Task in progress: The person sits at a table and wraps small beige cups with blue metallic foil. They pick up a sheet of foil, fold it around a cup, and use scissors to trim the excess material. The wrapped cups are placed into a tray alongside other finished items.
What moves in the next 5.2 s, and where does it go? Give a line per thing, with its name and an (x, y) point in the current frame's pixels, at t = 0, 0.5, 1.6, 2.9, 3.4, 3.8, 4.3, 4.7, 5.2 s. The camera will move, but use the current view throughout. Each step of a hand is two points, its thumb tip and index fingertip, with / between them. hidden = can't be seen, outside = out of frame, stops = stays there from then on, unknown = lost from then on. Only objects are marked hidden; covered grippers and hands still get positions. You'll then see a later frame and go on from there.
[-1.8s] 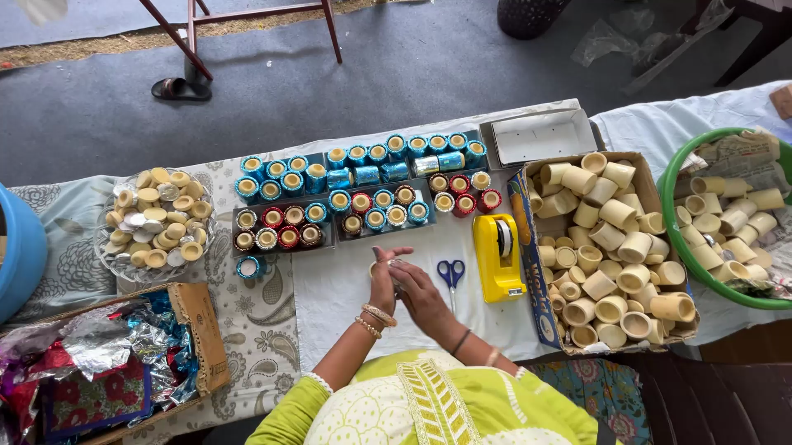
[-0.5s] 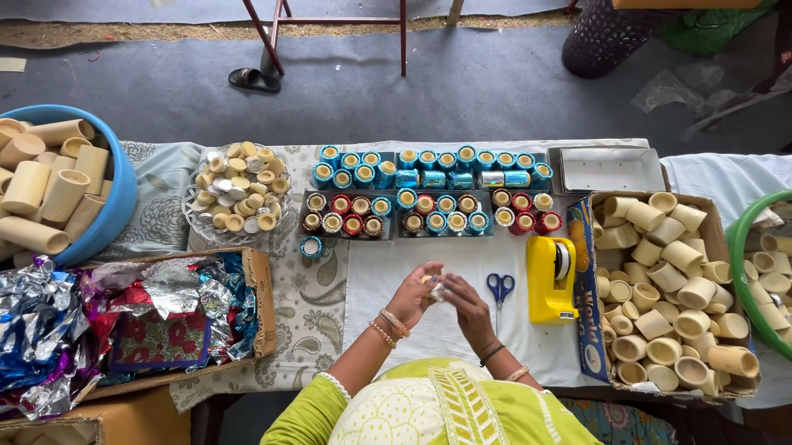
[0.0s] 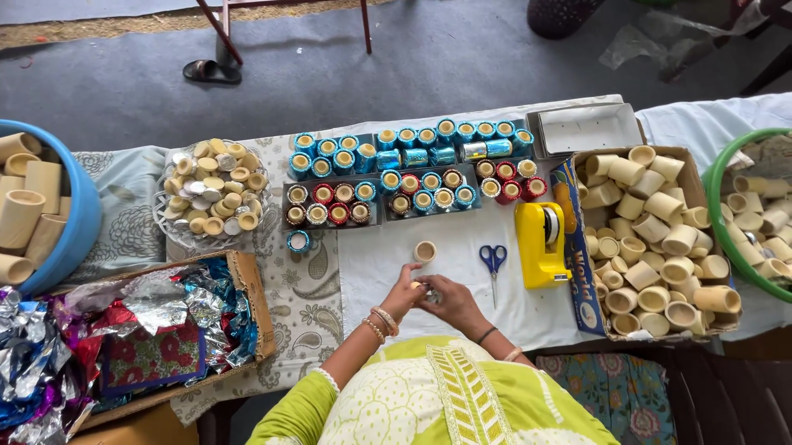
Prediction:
small beige cup: (424, 252) (424, 252) (424, 252) (424, 252) (424, 250) (429, 266) (423, 245) (415, 248) (403, 255)
white wiping cloth: (431, 294) (561, 257) (540, 281) (478, 311) (429, 238) (436, 254) (454, 270) (585, 241) (559, 245)
small tealight candle: hidden hidden (186, 193) (373, 250) (365, 252) stops
left hand: (425, 286)/(421, 268) (367, 267)/(366, 258) (214, 209)/(197, 201) (375, 261)/(373, 237) (433, 263)/(426, 240) (429, 279)/(429, 253) (422, 260)/(420, 236) (409, 264)/(412, 237) (379, 284)/(376, 259)
right hand: (414, 304)/(420, 280) (547, 247)/(564, 247) (554, 253)/(552, 255) (474, 291)/(474, 292) (433, 262)/(428, 242) (439, 245)/(430, 247) (459, 256)/(452, 262) (579, 249)/(590, 244) (562, 259)/(557, 253)

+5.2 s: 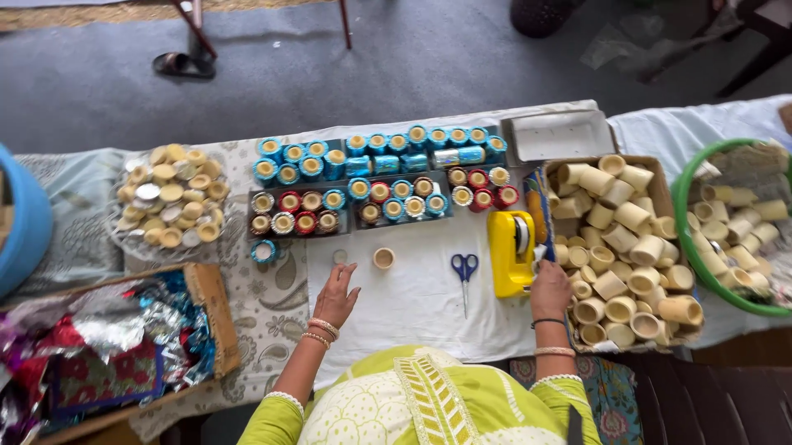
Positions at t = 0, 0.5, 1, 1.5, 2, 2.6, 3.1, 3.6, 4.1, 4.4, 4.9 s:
white wiping cloth: (541, 256) (530, 283) (530, 283) (530, 283) (530, 283) (530, 283) (530, 283) hidden hidden hidden hidden
small turquoise and silver foil piece: hidden (147, 340) (147, 340) (170, 360) (258, 315) (302, 290) (213, 368) (213, 349) hidden hidden hidden
red and silver foil sheet: (89, 331) (89, 331) (89, 331) (89, 331) (89, 331) (89, 331) (89, 331) (89, 331) (89, 331) (117, 328) (118, 331)
left hand: (358, 291)/(355, 265) (252, 342)/(252, 329) (214, 331)/(189, 324) (152, 336)/(148, 331) (253, 295)/(250, 288) (314, 300)/(308, 288) (219, 380)/(224, 364) (247, 335)/(246, 345) (161, 362)/(165, 372) (134, 346)/(132, 348) (125, 365)/(124, 351)
right hand: (545, 269)/(540, 263) (479, 260)/(478, 247) (400, 293)/(394, 289) (388, 290)/(384, 286) (292, 302)/(287, 277) (328, 277)/(324, 273) (287, 317)/(272, 317) (249, 354)/(216, 355) (235, 375)/(226, 360) (229, 382)/(211, 367) (176, 356)/(146, 332)

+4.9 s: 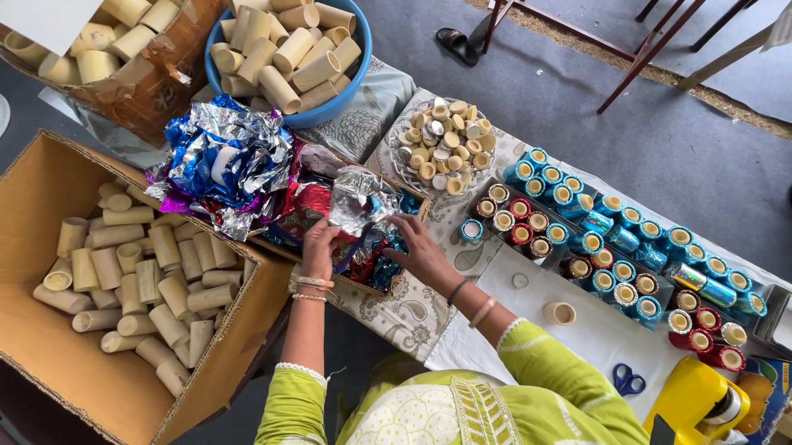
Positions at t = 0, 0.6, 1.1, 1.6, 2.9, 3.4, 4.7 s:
left hand: (338, 227)/(344, 217) (368, 207)/(375, 185) (350, 213)/(348, 219) (348, 218)/(343, 194) (356, 215)/(360, 218) (256, 187)/(255, 185) (195, 160)/(192, 157)
right hand: (386, 251)/(385, 219) (376, 228)/(387, 188) (398, 217)/(395, 207) (416, 209)/(414, 201) (414, 225)/(415, 215) (430, 257)/(428, 246) (507, 309)/(503, 307)

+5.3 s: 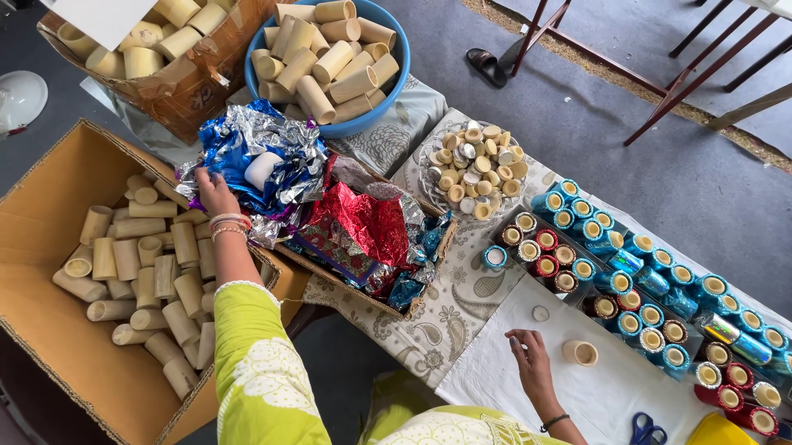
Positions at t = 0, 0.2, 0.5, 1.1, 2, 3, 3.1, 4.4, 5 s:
large blue foil sheet: (233, 168) (233, 168) (233, 168) (241, 153) (242, 167) (250, 180) (253, 181) (289, 224) (493, 314)
left hand: (216, 172)/(214, 168) (213, 171)/(208, 165) (226, 164)/(222, 168) (244, 161)/(240, 158) (218, 147)/(215, 142) (250, 179)/(255, 182) (252, 185)/(258, 186) (279, 214)/(282, 207) (470, 283)/(473, 266)
right hand: (512, 339)/(508, 337) (515, 338)/(510, 335) (524, 340)/(518, 338) (531, 347)/(528, 343) (533, 361)/(536, 353) (481, 278)/(484, 270) (426, 239)/(425, 228) (325, 177)/(318, 168) (539, 293)/(539, 285)

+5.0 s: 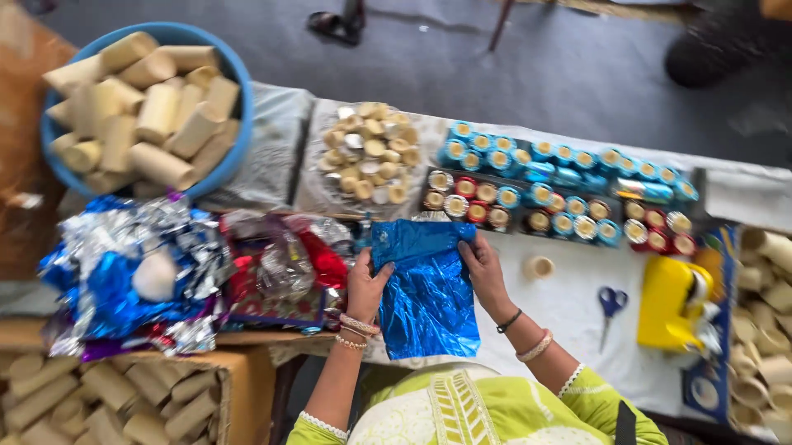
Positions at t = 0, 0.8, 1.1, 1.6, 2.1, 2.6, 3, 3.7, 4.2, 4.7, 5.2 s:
large blue foil sheet: (424, 287) (544, 288) (530, 273) (534, 246) (539, 260) (539, 269) (538, 273) (542, 277) (539, 288) (543, 287) (547, 287)
left hand: (396, 265)/(391, 248) (503, 251)/(513, 252) (491, 236)/(502, 238) (494, 220)/(496, 218) (506, 250)/(502, 237) (506, 258)/(519, 238) (517, 269)/(522, 235) (507, 276)/(516, 238) (521, 263)/(507, 234) (516, 253)/(505, 232) (508, 245)/(509, 248)
right hand: (458, 244)/(455, 236) (594, 257)/(583, 241) (563, 266)/(552, 257) (560, 264)/(556, 259) (578, 260)/(570, 252) (572, 277)/(561, 267) (571, 285)/(564, 287) (576, 278)/(577, 275) (561, 284)/(555, 284) (579, 280)/(583, 298) (584, 278)/(580, 288)

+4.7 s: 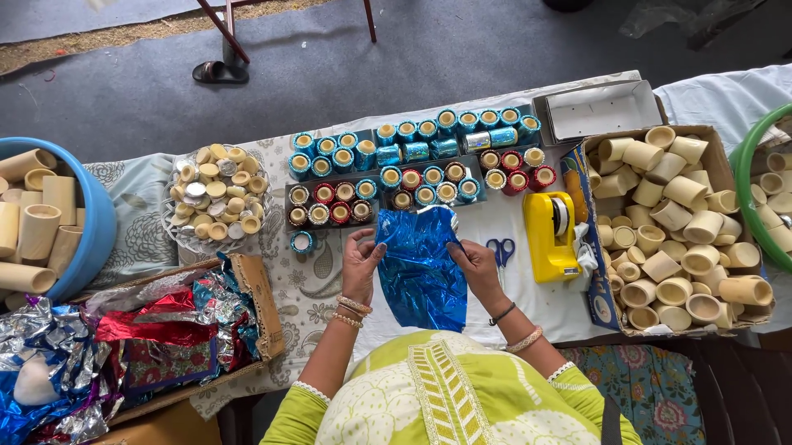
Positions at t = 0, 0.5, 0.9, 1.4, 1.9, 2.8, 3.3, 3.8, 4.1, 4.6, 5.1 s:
large blue foil sheet: (421, 267) (424, 266) (432, 255) (435, 251) (426, 233) (426, 267) (417, 271) (429, 271) (424, 250) (396, 263) (391, 249)
left hand: (383, 247)/(370, 231) (375, 242)/(381, 243) (386, 245)/(386, 228) (385, 255)/(372, 247) (386, 232)/(376, 206) (407, 248)/(412, 233) (411, 248)/(425, 234) (403, 253)/(412, 232) (389, 246)/(386, 236) (364, 237)/(356, 238) (348, 242)/(351, 231)
right hand: (450, 247)/(462, 261) (451, 245)/(452, 254) (450, 257)/(450, 246) (457, 249)/(455, 244) (448, 234)/(444, 227) (483, 227)/(491, 217) (455, 223)/(448, 212) (468, 221)/(466, 214) (475, 216)/(472, 213) (453, 245)/(442, 222) (443, 240)/(437, 225)

